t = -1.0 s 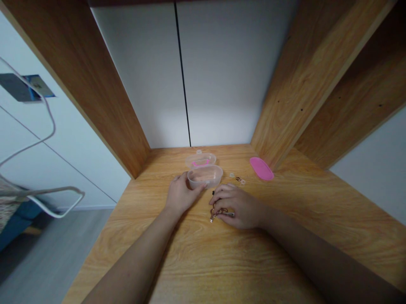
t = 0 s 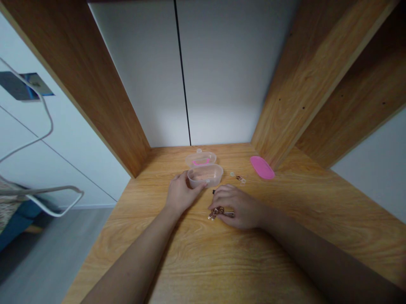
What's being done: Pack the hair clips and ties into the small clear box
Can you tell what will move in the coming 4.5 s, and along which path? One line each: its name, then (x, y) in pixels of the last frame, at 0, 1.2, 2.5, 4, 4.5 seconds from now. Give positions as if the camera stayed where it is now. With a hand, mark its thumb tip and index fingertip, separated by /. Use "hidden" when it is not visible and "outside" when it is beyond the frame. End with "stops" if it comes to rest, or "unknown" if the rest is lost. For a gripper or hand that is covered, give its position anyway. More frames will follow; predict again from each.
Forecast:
small clear plastic box with hinged lid: (205, 174) (217, 180) (208, 174) (214, 179) (208, 174)
gold ornate hair clip: (219, 213) (220, 183) hidden hidden hidden
black hair clip: (214, 193) (214, 193) (223, 198) (218, 184) (212, 178)
pair of silver snap hair clips: (231, 217) (231, 217) (231, 217) (231, 217) (226, 211)
left hand: (204, 183)/(195, 176) (215, 196)/(209, 177) (206, 185)/(198, 174) (212, 191)/(205, 176) (205, 184)/(197, 174)
right hand: (219, 215)/(210, 215) (222, 186)/(221, 186) (221, 200)/(219, 199) (226, 186)/(224, 188) (228, 213)/(228, 210)

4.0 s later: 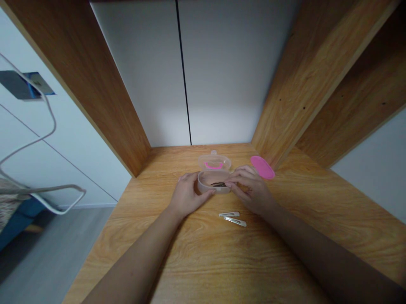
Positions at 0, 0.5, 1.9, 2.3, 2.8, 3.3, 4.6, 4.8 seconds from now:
black hair clip: (218, 184) (213, 177) (212, 177) (213, 178) stops
pair of silver snap hair clips: (233, 218) (227, 210) (222, 200) (225, 201) (226, 202) (228, 202) (228, 200) (225, 193)
left hand: (213, 191)/(205, 175) (206, 184)/(198, 173) (206, 183)/(197, 173) (206, 184)/(198, 173) (206, 184)/(198, 173) (206, 185)/(198, 173) (207, 186)/(199, 173) (209, 187)/(202, 175)
right hand: (227, 185)/(225, 188) (229, 212)/(228, 210) (221, 200)/(220, 201) (228, 199)/(225, 202) (231, 205)/(226, 204) (231, 210)/(224, 200) (232, 203)/(230, 202) (230, 196)/(227, 194)

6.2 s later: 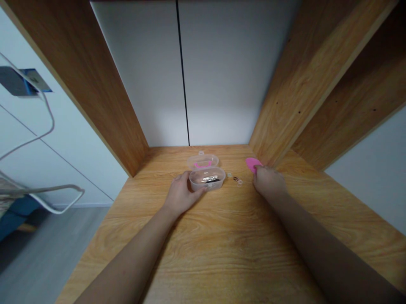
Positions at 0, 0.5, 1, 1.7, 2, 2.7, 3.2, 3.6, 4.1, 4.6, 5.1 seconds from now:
pink oval insert tray: (255, 165) (211, 174) (208, 176) (209, 178) (209, 177) (208, 177) (210, 177) (210, 180) (216, 178) (221, 175) (217, 180)
left hand: (205, 188)/(197, 176) (206, 190)/(197, 170) (208, 190)/(200, 173) (208, 192)/(200, 166) (208, 191)/(200, 166) (210, 191)/(200, 169) (207, 190)/(199, 169) (215, 194)/(205, 174) (213, 194)/(209, 174) (218, 196)/(210, 174) (212, 196)/(209, 172)
right hand: (258, 172)/(256, 169) (230, 181)/(217, 179) (222, 189)/(214, 187) (221, 188)/(213, 180) (222, 187)/(214, 184) (220, 189)/(211, 178) (240, 171)/(235, 170) (216, 194)/(213, 189) (212, 192)/(211, 196) (215, 190)/(216, 193) (207, 195)/(208, 197)

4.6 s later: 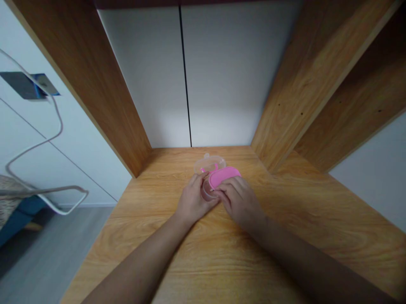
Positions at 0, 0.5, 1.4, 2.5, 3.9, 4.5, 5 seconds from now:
pink oval insert tray: (223, 177) (219, 181) (212, 181) (214, 180) (211, 180) stops
small pale translucent hair tie: (232, 176) (232, 176) (232, 176) (232, 176) (226, 177) (223, 180) hidden
left hand: (220, 197)/(212, 175) (214, 197)/(211, 173) (215, 195)/(209, 173) (205, 184)/(203, 167) stops
right hand: (217, 191)/(218, 194) (209, 196)/(210, 198) (218, 192)/(213, 180) (243, 173)/(238, 168) (228, 178)/(226, 178) (226, 183)/(222, 183) (227, 192)/(218, 182)

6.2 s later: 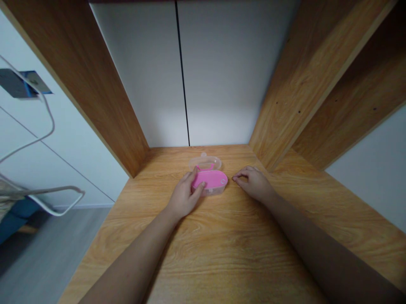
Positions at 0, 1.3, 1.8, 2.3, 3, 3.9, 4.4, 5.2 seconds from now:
small light pink hair tie: hidden hidden (240, 183) (240, 184) (238, 186) (235, 186) (223, 178) (217, 175)
left hand: (204, 183)/(201, 168) (204, 183)/(201, 167) (204, 183)/(200, 167) (205, 183)/(200, 167) (205, 183)/(201, 168) (204, 183)/(201, 167) (210, 192)/(207, 169) (207, 187)/(202, 167)
right hand: (236, 178)/(235, 179) (238, 179)/(238, 180) (241, 175)/(239, 176) (241, 185)/(238, 184) (237, 185)/(237, 187) (235, 185)/(236, 187) (227, 178)/(226, 179) (237, 176)/(235, 177)

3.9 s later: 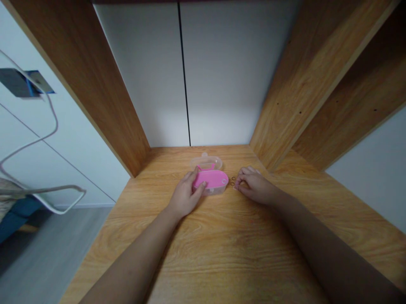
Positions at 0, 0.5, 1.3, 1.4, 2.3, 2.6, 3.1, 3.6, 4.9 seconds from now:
small light pink hair tie: (235, 186) (224, 178) (218, 175) stops
small dark hair ties: (233, 180) (233, 180) (233, 180) (232, 181) (232, 181) (232, 182) (236, 174) (221, 185) (218, 184)
left hand: (205, 182)/(202, 167) (211, 192)/(207, 169) (208, 187)/(203, 167) (208, 187)/(203, 167) (208, 187)/(203, 167) (208, 187)/(203, 167) (209, 188)/(203, 167) (213, 194)/(207, 167) (211, 193)/(205, 167)
right hand: (236, 185)/(237, 187) (228, 178)/(227, 179) (237, 176)/(236, 177) (237, 176)/(236, 179) (234, 179)/(233, 180) (234, 181)/(233, 182) (236, 173)/(234, 175) (222, 183)/(220, 184) (237, 183)/(240, 182)

